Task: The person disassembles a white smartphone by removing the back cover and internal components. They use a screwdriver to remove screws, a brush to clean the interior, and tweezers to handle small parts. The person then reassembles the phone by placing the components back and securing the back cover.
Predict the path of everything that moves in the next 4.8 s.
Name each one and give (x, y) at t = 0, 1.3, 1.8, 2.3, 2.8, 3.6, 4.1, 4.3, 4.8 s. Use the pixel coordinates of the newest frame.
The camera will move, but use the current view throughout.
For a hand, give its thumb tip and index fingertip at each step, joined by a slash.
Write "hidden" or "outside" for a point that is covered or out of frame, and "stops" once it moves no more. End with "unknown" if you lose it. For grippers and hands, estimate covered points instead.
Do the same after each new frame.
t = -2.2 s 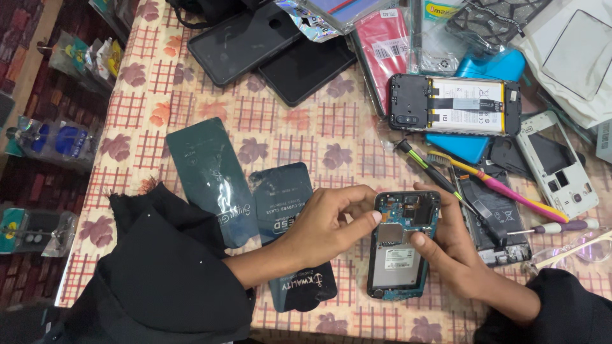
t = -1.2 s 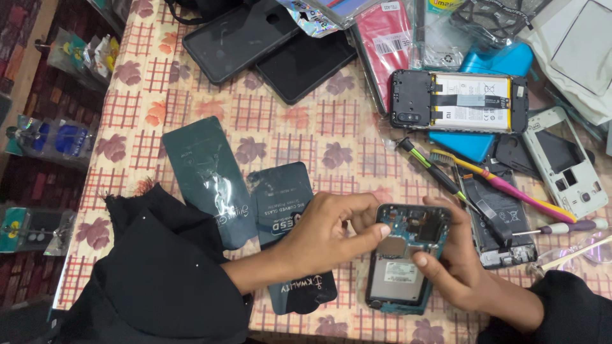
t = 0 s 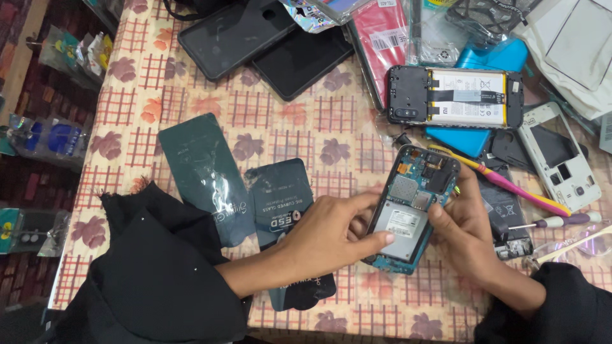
opened smartphone with teal circuit board: (410, 209) (397, 188) (425, 211) (398, 238) (398, 235) (397, 220) stops
white phone midframe: (557, 158) (557, 158) (557, 158) (557, 158) (557, 158) (557, 158) (561, 167) (599, 145) (441, 195)
pink and yellow toothbrush: (498, 179) (498, 179) (498, 179) (498, 179) (498, 179) (498, 179) (503, 191) (473, 178) (473, 178)
left hand: (383, 233)/(385, 209) (377, 243)/(372, 224) (376, 260)/(384, 223) (381, 275)/(379, 217) (378, 273)/(369, 195) (385, 303)/(404, 274) (386, 285)/(388, 240) (386, 288)/(391, 241) (389, 302)/(384, 271)
right hand: (428, 209)/(441, 162) (406, 237)/(401, 197) (414, 242)/(416, 205) (426, 223)/(426, 184) (467, 184)/(467, 171) (575, 153)/(583, 141) (551, 151)/(591, 124) (610, 133)/(599, 133) (483, 191)/(484, 181)

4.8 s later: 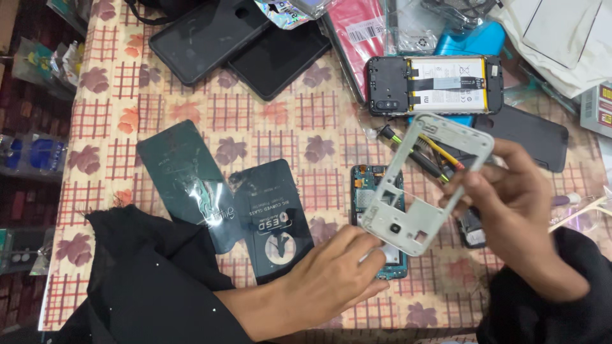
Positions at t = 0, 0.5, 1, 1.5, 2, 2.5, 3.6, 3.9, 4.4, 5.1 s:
white phone midframe: (427, 184) (402, 200) (382, 217) (397, 243) (457, 143) (394, 258) (360, 190) (368, 209) (399, 219) (401, 225)
left hand: (383, 289)/(376, 259) (379, 247)/(374, 208) (379, 254)/(372, 194) (374, 216)/(370, 176) (337, 164)/(344, 150) (380, 230)/(386, 190) (328, 161)/(333, 132) (342, 178)/(348, 150) (373, 214)/(361, 162) (370, 276)/(361, 158)
right hand: (473, 169)/(473, 159) (441, 180)/(442, 145) (405, 215)/(406, 163) (425, 239)/(418, 174) (514, 175)/(497, 146) (428, 211)/(423, 173) (435, 194)/(405, 156) (427, 197)/(397, 164) (440, 191)/(412, 156) (414, 202)/(424, 169)

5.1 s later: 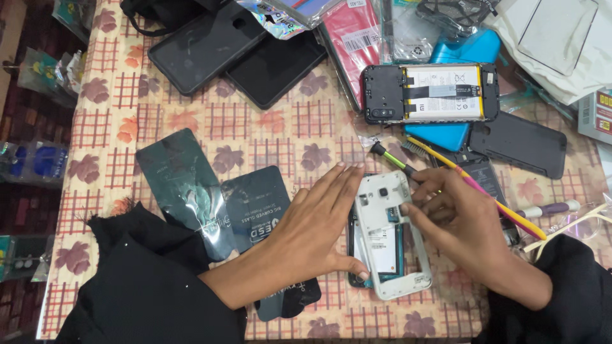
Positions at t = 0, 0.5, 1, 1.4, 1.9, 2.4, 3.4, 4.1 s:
opened smartphone with teal circuit board: (378, 237) (378, 237) (378, 237) (378, 237) (378, 237) (378, 237) (379, 256) (382, 273)
white phone midframe: (392, 234) (386, 239) (374, 240) (378, 235) (377, 234) (381, 233) (381, 250) (383, 268)
left hand: (366, 285)/(356, 169) (374, 262)/(370, 182) (361, 235)/(370, 173) (370, 220)/(372, 174) (370, 294)/(372, 188) (370, 292)/(366, 186) (370, 246)/(361, 187) (369, 264)/(371, 200)
right hand: (408, 212)/(417, 180) (408, 217)/(412, 191) (401, 225)/(405, 190) (405, 222)/(408, 190) (422, 225)/(405, 194) (389, 261)/(399, 177) (387, 252)/(388, 188) (393, 264)/(383, 195)

